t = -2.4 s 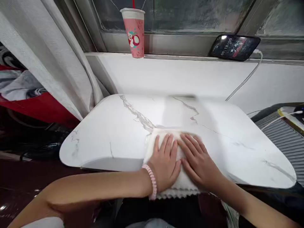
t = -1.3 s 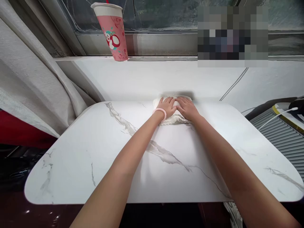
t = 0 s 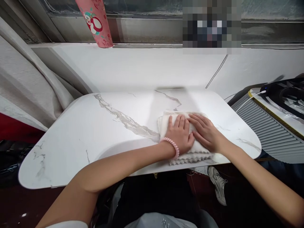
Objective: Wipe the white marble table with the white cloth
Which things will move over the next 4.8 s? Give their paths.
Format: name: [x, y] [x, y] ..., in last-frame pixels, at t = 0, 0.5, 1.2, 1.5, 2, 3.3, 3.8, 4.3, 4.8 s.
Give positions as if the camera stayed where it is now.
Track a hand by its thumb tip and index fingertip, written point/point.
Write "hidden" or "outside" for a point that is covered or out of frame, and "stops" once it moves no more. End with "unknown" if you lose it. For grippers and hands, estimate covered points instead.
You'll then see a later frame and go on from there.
white cloth: [185, 137] [182, 100] [183, 104] [197, 137] [205, 126] [182, 120] [175, 145] [153, 105] [152, 98]
left hand: [193, 133]/[187, 119] [183, 94]/[183, 90] [185, 99]/[180, 92] [206, 135]/[196, 119] [212, 123]/[205, 111] [187, 120]/[184, 109] [178, 141]/[176, 126] [152, 97]/[153, 92] [150, 91]/[150, 87]
right hand: [192, 131]/[186, 117] [184, 96]/[181, 90] [187, 98]/[184, 93] [204, 130]/[196, 118] [211, 117]/[204, 109] [188, 114]/[184, 106] [179, 135]/[175, 122] [156, 98]/[154, 93] [154, 92]/[153, 88]

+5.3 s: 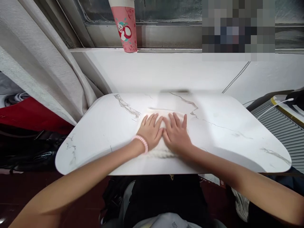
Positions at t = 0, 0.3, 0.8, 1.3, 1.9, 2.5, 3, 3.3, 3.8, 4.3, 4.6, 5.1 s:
white cloth: [161, 135] [145, 163] [137, 114] [133, 100] [124, 115] [86, 164] [103, 119] [112, 106] [115, 100] [108, 113] [99, 147] [123, 132]
left hand: [161, 128]/[161, 119] [144, 155]/[146, 138] [135, 107]/[138, 102] [133, 94]/[135, 91] [121, 109]/[123, 103] [82, 156]/[88, 140] [102, 114]/[106, 108] [111, 101]/[114, 96] [113, 94]/[116, 91] [105, 109]/[109, 103] [98, 142]/[100, 129] [120, 127]/[119, 118]
right hand: [163, 130]/[163, 119] [146, 158]/[145, 139] [138, 108]/[137, 103] [135, 94]/[135, 92] [124, 108]/[125, 104] [82, 159]/[86, 140] [102, 114]/[104, 108] [112, 100]/[113, 97] [114, 94]/[115, 92] [107, 110]/[110, 104] [101, 142]/[102, 130] [124, 126]/[119, 119]

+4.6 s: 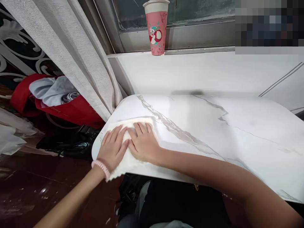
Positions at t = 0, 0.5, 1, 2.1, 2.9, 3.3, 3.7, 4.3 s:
white cloth: [127, 144] [147, 132] [165, 102] [171, 144] [187, 109] [185, 101] [186, 107] [203, 170]
left hand: [126, 140]/[127, 128] [145, 127]/[143, 118] [163, 97]/[163, 92] [168, 137]/[167, 125] [186, 105]/[185, 99] [185, 96]/[184, 92] [186, 102]/[184, 96] [205, 164]/[199, 144]
right hand: [129, 140]/[129, 129] [148, 126]/[144, 119] [167, 96]/[164, 93] [173, 138]/[169, 127] [191, 105]/[186, 100] [189, 96]/[185, 92] [191, 102]/[187, 97] [210, 167]/[202, 146]

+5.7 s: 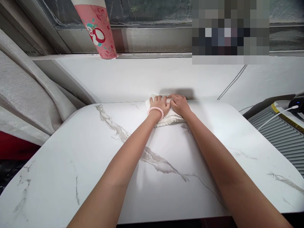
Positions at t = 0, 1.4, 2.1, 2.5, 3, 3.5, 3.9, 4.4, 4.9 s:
white cloth: [167, 111] [192, 183] [203, 143] [192, 118] [186, 112] [186, 122] [193, 160] [186, 188] [176, 165]
left hand: [167, 103]/[166, 99] [196, 173]/[189, 150] [211, 135]/[204, 123] [193, 112]/[192, 105] [188, 106]/[187, 102] [190, 117]/[185, 109] [197, 152]/[193, 136] [192, 180]/[187, 154] [174, 152]/[173, 133]
right hand: [172, 101]/[167, 100] [199, 169]/[191, 155] [214, 132]/[206, 127] [196, 110]/[191, 107] [192, 104]/[188, 102] [193, 114]/[188, 110] [201, 147]/[193, 138] [196, 170]/[187, 158] [182, 149]/[175, 141]

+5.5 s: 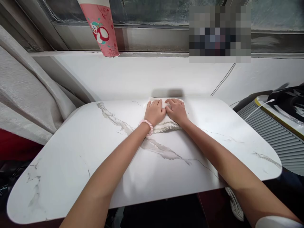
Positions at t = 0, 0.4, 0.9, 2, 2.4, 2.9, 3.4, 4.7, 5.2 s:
white cloth: [165, 116] [162, 108] [162, 107] [152, 181] [135, 182] [127, 141] [132, 109] [115, 116] [77, 189]
left hand: [162, 108]/[162, 101] [160, 100]/[161, 96] [158, 99]/[159, 96] [149, 170]/[151, 150] [132, 169]/[139, 148] [124, 133]/[129, 123] [128, 102]/[132, 98] [108, 110]/[114, 104] [74, 175]/[85, 154]
right hand: [168, 107]/[164, 104] [165, 99]/[162, 98] [164, 98]/[164, 96] [154, 173]/[149, 155] [135, 177]/[132, 153] [128, 136]/[126, 126] [134, 103]/[133, 99] [114, 110]/[117, 107] [79, 183]/[74, 163]

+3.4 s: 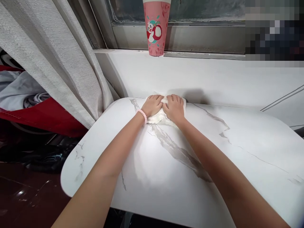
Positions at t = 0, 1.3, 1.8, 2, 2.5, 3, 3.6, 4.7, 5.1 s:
white cloth: [162, 110] [146, 114] [112, 181] [91, 198] [100, 159] [126, 113] [129, 107] [106, 155] [109, 178]
left hand: [161, 102]/[164, 99] [142, 107]/[146, 102] [111, 165]/[121, 147] [90, 176]/[102, 156] [98, 145]/[108, 132] [124, 106]/[129, 101] [127, 99]/[132, 95] [101, 147]/[110, 133] [105, 166]/[114, 147]
right hand: [166, 104]/[166, 100] [147, 109]/[149, 105] [115, 176]/[113, 155] [89, 193]/[83, 171] [98, 155]/[96, 140] [125, 108]/[123, 103] [129, 101]/[127, 97] [99, 157]/[103, 141] [105, 181]/[108, 158]

